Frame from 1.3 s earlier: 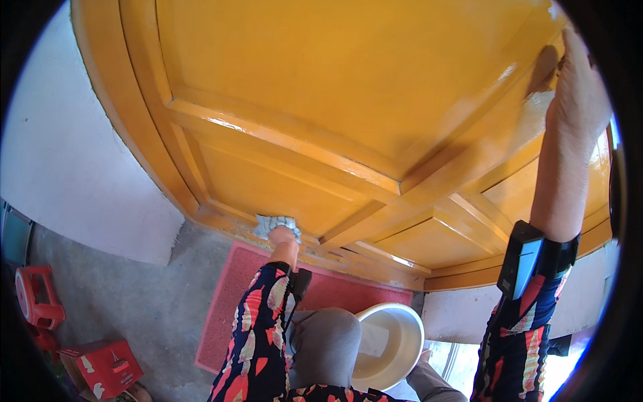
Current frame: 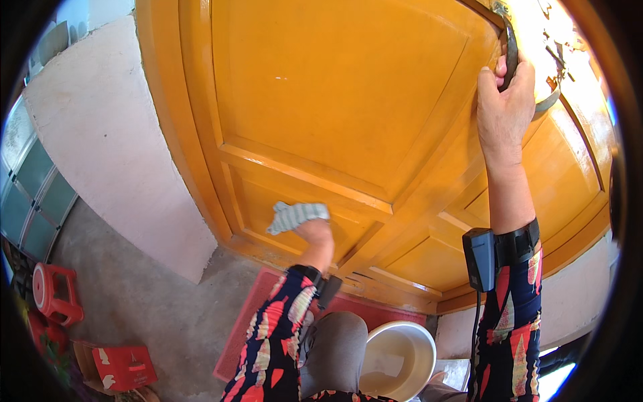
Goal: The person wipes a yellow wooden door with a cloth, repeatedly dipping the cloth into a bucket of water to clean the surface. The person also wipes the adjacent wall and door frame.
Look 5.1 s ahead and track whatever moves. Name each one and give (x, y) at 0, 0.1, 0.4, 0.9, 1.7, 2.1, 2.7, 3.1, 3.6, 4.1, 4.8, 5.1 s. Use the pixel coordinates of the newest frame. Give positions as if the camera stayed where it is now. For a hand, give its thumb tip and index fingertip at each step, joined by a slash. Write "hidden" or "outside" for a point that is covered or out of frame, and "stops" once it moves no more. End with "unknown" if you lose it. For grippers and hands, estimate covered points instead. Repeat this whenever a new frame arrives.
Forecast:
grey-white striped cloth: (296, 215) (270, 207) (214, 135) (249, 156) (397, 199) (388, 254) (408, 280) (409, 332) (386, 343) (385, 349) (364, 351) (358, 349)
left hand: (289, 207)/(295, 209) (261, 198)/(267, 200) (221, 130)/(214, 126) (257, 167)/(247, 152) (394, 214)/(391, 209) (387, 250)/(383, 246) (415, 257)/(419, 262) (411, 323)/(408, 328) (392, 319)/(390, 310) (429, 318)/(424, 315) (415, 318)/(413, 318) (411, 317)/(409, 317)
right hand: (486, 68)/(497, 54) (487, 67)/(500, 54) (487, 66)/(501, 52) (473, 68)/(493, 49) (444, 72)/(452, 58) (445, 69)/(452, 52) (447, 219)/(460, 188) (432, 323)/(431, 320) (403, 353)/(405, 351) (397, 357)/(397, 353) (358, 373)/(357, 366) (355, 375)/(354, 374)

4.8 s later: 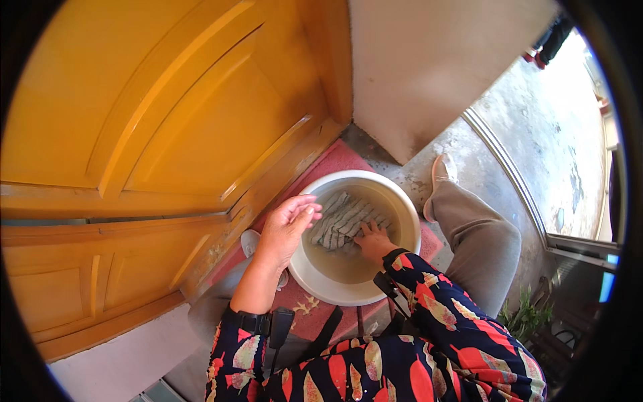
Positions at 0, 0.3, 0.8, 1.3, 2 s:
grey-white striped cloth: (346, 222) (340, 223) (343, 246) (349, 228) (352, 233)
left hand: (310, 209)/(316, 200) (305, 212)/(309, 205) (341, 255)/(353, 226) (345, 238)/(344, 219) (331, 215)/(338, 212)
right hand: (364, 250)/(358, 240) (365, 252)/(364, 248) (351, 263)/(342, 251) (371, 221)/(375, 206) (370, 211)/(351, 215)

